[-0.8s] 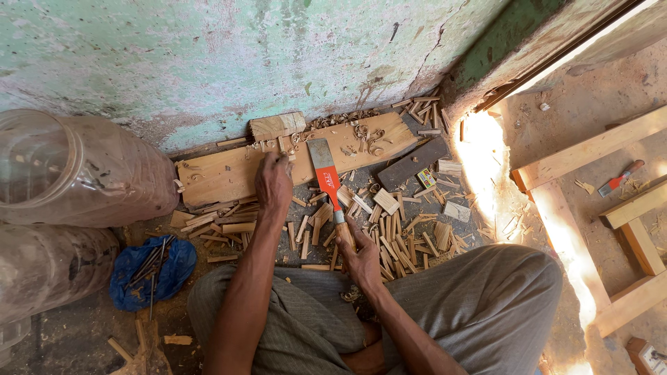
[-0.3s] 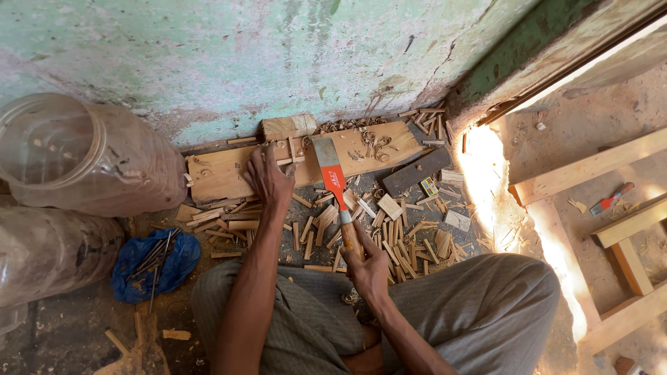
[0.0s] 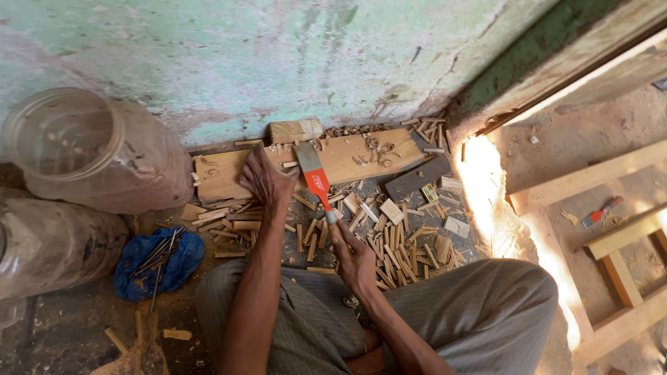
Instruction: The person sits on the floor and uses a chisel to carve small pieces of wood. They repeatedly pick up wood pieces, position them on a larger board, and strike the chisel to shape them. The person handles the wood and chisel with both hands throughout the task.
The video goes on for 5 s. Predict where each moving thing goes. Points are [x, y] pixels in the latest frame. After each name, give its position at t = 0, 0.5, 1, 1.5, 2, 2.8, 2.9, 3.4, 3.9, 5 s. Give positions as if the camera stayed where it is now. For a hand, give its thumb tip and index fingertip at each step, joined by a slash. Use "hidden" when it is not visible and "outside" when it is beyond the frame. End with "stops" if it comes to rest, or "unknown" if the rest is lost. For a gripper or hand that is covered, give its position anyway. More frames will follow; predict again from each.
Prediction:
red flat-bladed tool with wooden handle: [321, 192] [322, 190] [321, 191] [327, 207] [324, 197] [321, 195] [318, 190] [336, 184] [349, 199] [321, 186]
small pale wooden peg: [290, 165] [291, 166] [290, 167] [289, 165] [292, 168] [291, 164] [291, 167] [300, 163] [305, 164] [305, 164]
left hand: [301, 172]/[257, 142] [304, 172]/[260, 139] [301, 173]/[256, 140] [298, 170]/[254, 140] [299, 163]/[253, 135] [297, 168]/[250, 137] [295, 170]/[251, 137] [301, 167]/[257, 134] [285, 152]/[294, 145] unknown
right hand: [337, 241]/[339, 226] [339, 234]/[338, 223] [341, 240]/[344, 227] [346, 249]/[347, 232] [348, 242]/[348, 228] [338, 237]/[340, 224] [338, 235]/[338, 223] [348, 234]/[350, 219] [344, 243]/[361, 226] [311, 225]/[324, 211]

